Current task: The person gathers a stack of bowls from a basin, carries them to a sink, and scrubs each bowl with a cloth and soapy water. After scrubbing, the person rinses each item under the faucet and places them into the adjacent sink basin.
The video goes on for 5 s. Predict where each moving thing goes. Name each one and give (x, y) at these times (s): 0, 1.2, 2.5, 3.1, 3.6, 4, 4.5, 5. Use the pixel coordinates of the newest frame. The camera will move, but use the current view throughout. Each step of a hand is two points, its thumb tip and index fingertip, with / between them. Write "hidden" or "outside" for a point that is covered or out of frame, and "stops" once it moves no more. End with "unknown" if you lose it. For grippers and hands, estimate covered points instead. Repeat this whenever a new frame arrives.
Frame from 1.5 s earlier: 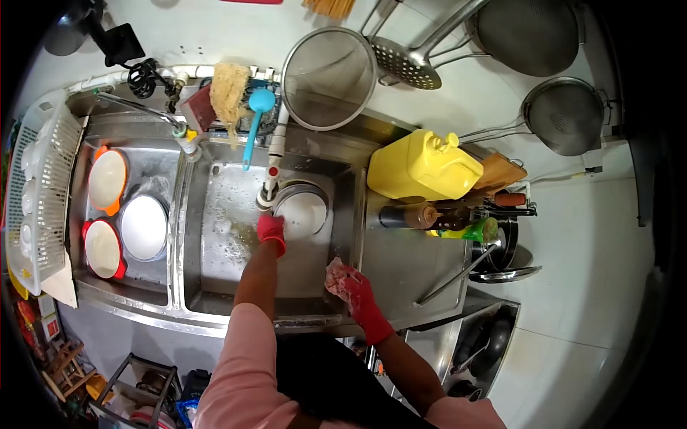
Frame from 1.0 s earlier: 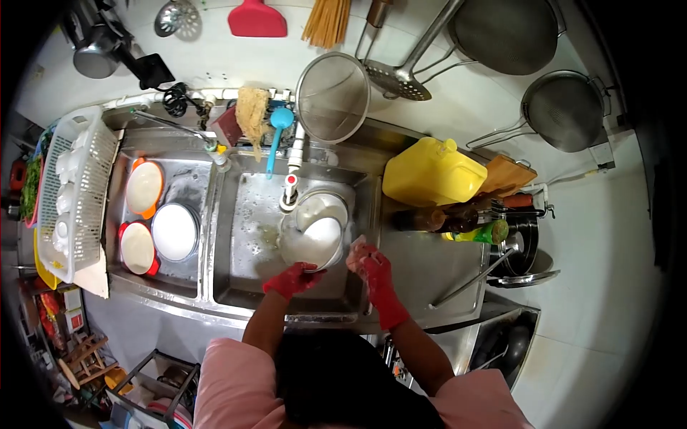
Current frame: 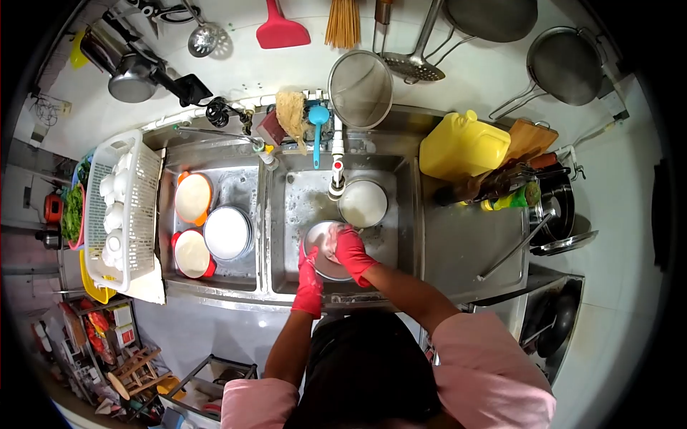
pink dishcloth: (334, 243) (323, 231) (341, 247) (323, 231) (334, 241) (321, 233) (312, 228) (349, 249)
white bowl with blue rim: (333, 251) (341, 268) (314, 235) (330, 245) (306, 244) (300, 251) (281, 238) (224, 223)
left hand: (314, 246)/(305, 236) (326, 253)/(329, 235) (305, 247)/(299, 248) (318, 238)/(319, 231) (287, 245)/(291, 238) (287, 249)/(286, 242) (262, 243)/(264, 235) (235, 228)/(228, 219)
right hand: (327, 243)/(327, 239) (330, 239)/(319, 231) (334, 240)/(335, 236) (315, 242)/(310, 231) (328, 240)/(336, 223) (318, 239)/(314, 230) (308, 230)/(309, 231) (349, 249)/(345, 249)

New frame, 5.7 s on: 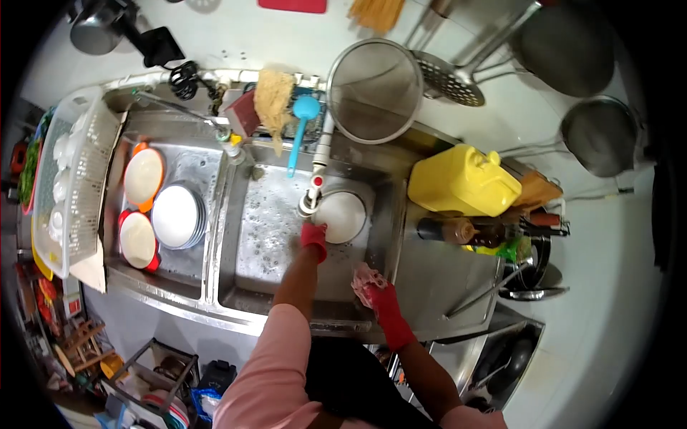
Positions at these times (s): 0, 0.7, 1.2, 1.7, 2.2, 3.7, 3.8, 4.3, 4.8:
pink dishcloth: (365, 282) (345, 266) (295, 234) (290, 252) (283, 248) (302, 260) (303, 239) (307, 250) (311, 270)
white bowl with blue rim: (338, 216) (286, 240) (287, 249) (296, 273) (298, 278) (287, 269) (291, 274) (283, 282) (276, 256)
left hand: (326, 225)/(319, 223) (272, 262)/(262, 244) (269, 267)/(274, 260) (267, 261)/(269, 254) (266, 262)/(266, 251) (254, 257)/(258, 242) (262, 262)/(265, 247) (258, 285)/(259, 254) (247, 255)/(243, 246)
right hand: (364, 284)/(364, 277) (347, 270)/(341, 261) (278, 243)/(289, 225) (286, 253)/(289, 249) (280, 253)/(283, 250) (295, 263)/(296, 254) (300, 246)/(299, 240) (294, 268)/(295, 260) (297, 266)/(299, 270)

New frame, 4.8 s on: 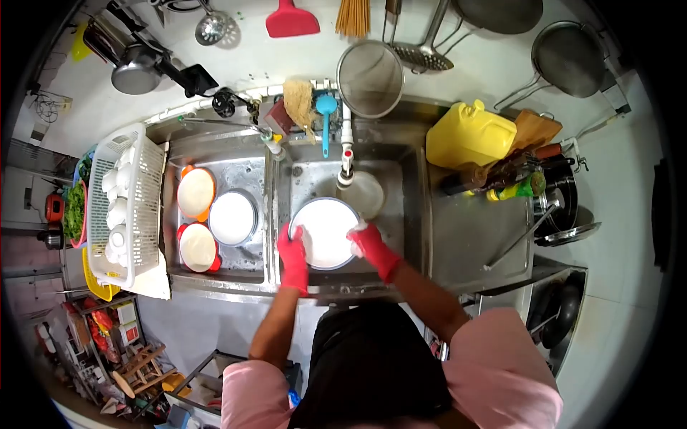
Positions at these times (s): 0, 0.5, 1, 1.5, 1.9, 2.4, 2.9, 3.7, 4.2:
pink dishcloth: (357, 236) (350, 225) (324, 216) (353, 233) (334, 225) (336, 214) (344, 222) (402, 235) (414, 227)
white bowl with blue rim: (325, 233) (334, 228) (338, 239) (320, 236) (305, 231) (310, 233) (229, 213) (234, 218) (234, 218)
white bowl with yellow rim: (362, 195) (362, 195) (362, 195) (362, 195) (362, 195) (362, 195) (362, 195) (360, 198) (371, 213)
left hand: (301, 231)/(297, 224) (313, 219)/(306, 219) (324, 232)/(324, 223) (289, 240)/(297, 232) (290, 235)/(293, 233) (287, 236)/(291, 236) (219, 222)/(220, 218) (351, 209)/(342, 208) (359, 228)/(366, 231)
right hand: (345, 235)/(347, 238) (350, 230)/(349, 219) (319, 231)/(316, 215) (346, 228)/(344, 218) (331, 228)/(329, 222) (337, 207)/(335, 206) (344, 208)/(343, 209) (399, 225)/(398, 228) (415, 218)/(410, 221)

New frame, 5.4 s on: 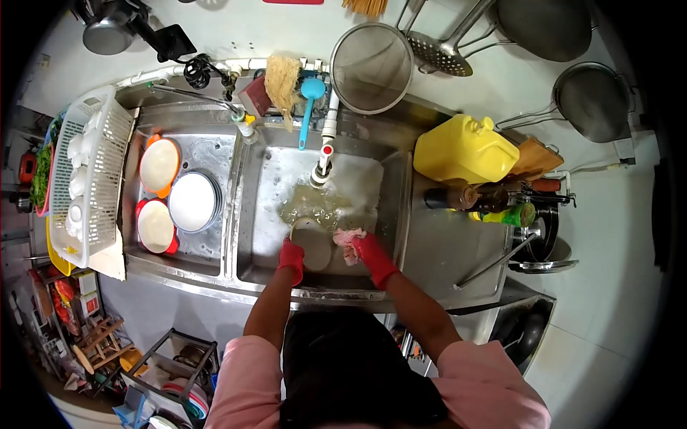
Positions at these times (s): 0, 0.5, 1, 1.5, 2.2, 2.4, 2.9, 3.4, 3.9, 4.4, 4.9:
pink dishcloth: (348, 242) (373, 230) (330, 224) (334, 250) (327, 225) (306, 221) (304, 242) (300, 245) (301, 216) (326, 248) (336, 242)
white bowl with yellow rim: (310, 243) (320, 235) (335, 232) (325, 240) (320, 241) (323, 239) (319, 237) (311, 236) (322, 258) (303, 230) (307, 229)
left hand: (299, 249)/(293, 238) (313, 253)/(314, 251) (320, 252)/(324, 245) (311, 246)/(314, 235) (302, 232)/(298, 224) (303, 232)/(299, 222) (296, 227)/(298, 219) (287, 229)/(293, 222) (301, 240)/(307, 223) (285, 243)/(271, 222) (287, 229)/(284, 225)
right hand: (350, 238)/(346, 241) (378, 222)/(372, 221) (323, 233)/(327, 233) (326, 247)/(329, 244) (326, 231)/(327, 224) (306, 229)/(307, 224) (297, 235)/(295, 234) (302, 249)/(300, 246) (302, 228)/(299, 212) (317, 241)/(322, 240) (327, 241)/(331, 239)

